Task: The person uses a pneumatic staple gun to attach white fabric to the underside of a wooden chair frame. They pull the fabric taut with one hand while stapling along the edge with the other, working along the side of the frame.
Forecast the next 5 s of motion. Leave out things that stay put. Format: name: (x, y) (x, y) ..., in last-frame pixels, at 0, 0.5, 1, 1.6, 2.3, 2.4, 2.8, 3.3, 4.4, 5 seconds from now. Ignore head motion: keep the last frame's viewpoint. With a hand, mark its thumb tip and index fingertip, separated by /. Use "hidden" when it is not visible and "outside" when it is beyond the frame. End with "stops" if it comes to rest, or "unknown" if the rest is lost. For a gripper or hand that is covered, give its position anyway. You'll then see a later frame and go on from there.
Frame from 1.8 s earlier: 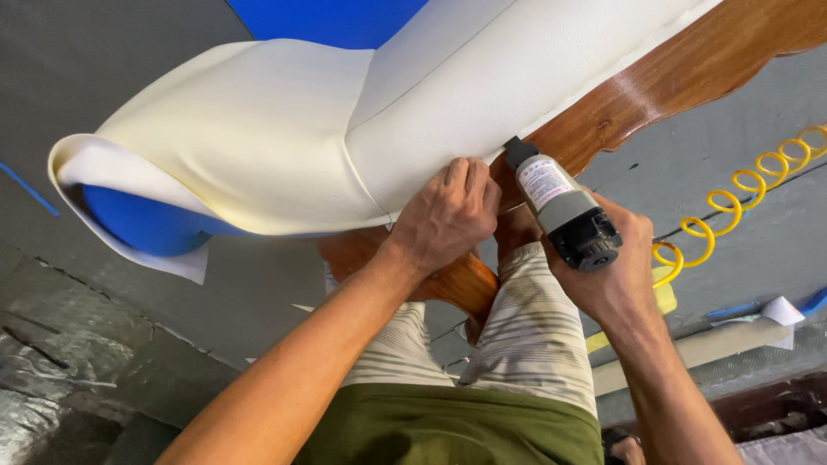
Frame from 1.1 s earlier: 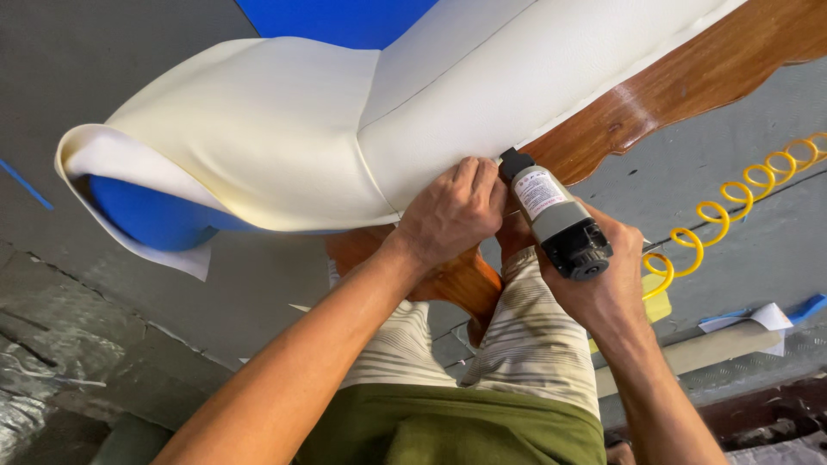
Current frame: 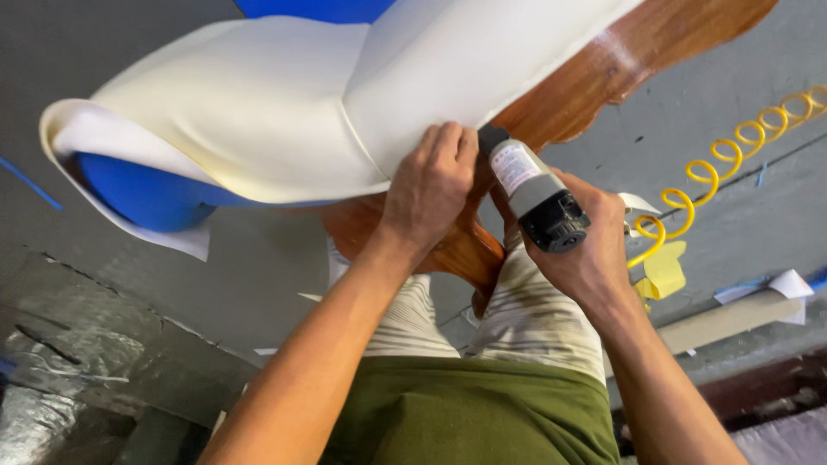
pneumatic staple gun: (535, 194) (535, 184) (523, 183) (546, 206) (547, 206) (543, 207) (550, 204) (547, 195) (523, 193) (518, 192)
white upholstery fabric: (368, 99) (372, 96) (378, 90) (379, 92) (381, 94) (381, 92) (379, 87) (382, 89) (377, 78) (377, 81)
left hand: (454, 151)/(465, 130) (457, 150)/(467, 131) (465, 150)/(469, 130) (442, 165)/(457, 134) (453, 157)/(451, 132) (447, 155)/(452, 129) (452, 141)/(448, 146) (456, 149)/(457, 144) (454, 149)/(437, 3) (458, 146)/(441, 3)
right hand: (522, 216)/(526, 176) (521, 214)/(531, 190) (515, 210)/(520, 165) (539, 228)/(549, 173) (546, 217)/(554, 162) (544, 221)/(554, 167) (549, 230)/(556, 172) (544, 222)/(542, 152) (516, 219)/(519, 164) (507, 212)/(513, 168)

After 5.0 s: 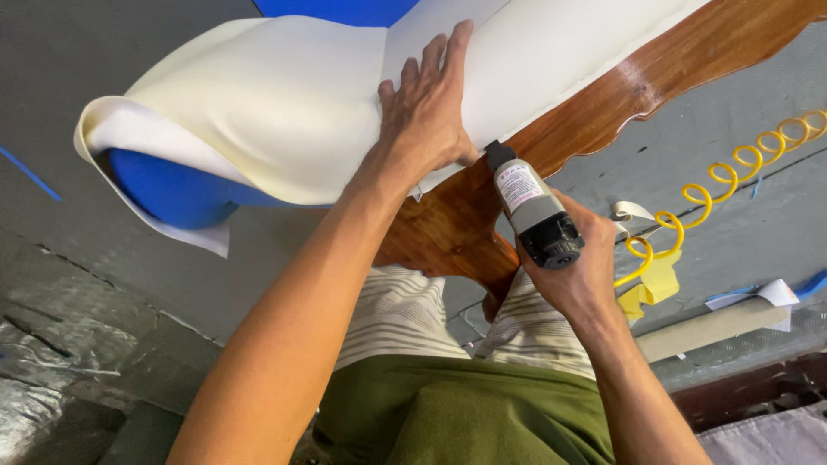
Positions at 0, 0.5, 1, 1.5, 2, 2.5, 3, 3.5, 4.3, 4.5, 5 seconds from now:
pneumatic staple gun: (532, 211) (524, 220) (519, 214) (555, 221) (583, 221) (546, 237) (520, 232) (514, 235) (520, 226) (516, 232) (510, 237)
left hand: (472, 160)/(464, 25) (465, 168)/(464, 21) (461, 168)/(466, 22) (443, 159)/(457, 129) (449, 173)/(441, 173) (450, 168)/(436, 39) (454, 168)/(438, 42) (457, 168)/(444, 48) (456, 161)/(446, 53) (457, 169)/(448, 51) (452, 178)/(446, 53)
right hand: (521, 229)/(529, 187) (510, 241)/(521, 203) (508, 236)/(518, 202) (549, 245)/(550, 195) (568, 244)/(580, 220) (536, 263)/(541, 229) (505, 251)/(516, 215) (502, 255)/(510, 216) (500, 251)/(514, 233) (500, 257)/(513, 235) (493, 264)/(510, 249)

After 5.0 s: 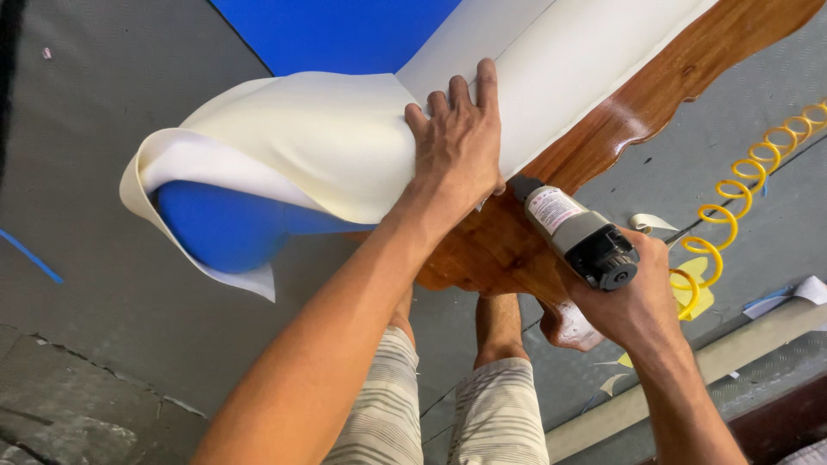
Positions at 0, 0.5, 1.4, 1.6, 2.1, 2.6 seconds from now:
pneumatic staple gun: (575, 234) (570, 227) (555, 244) (553, 239) (605, 280) (638, 329)
left hand: (498, 186)/(483, 62) (485, 165)/(483, 61) (459, 160)/(485, 65) (462, 163)/(488, 64) (455, 172)/(470, 76) (466, 204)/(449, 98)
right hand: (562, 266)/(576, 248) (559, 261)/(567, 238) (529, 280)/(548, 260) (531, 275)/(536, 249) (571, 306)/(582, 289) (634, 357)/(636, 317)

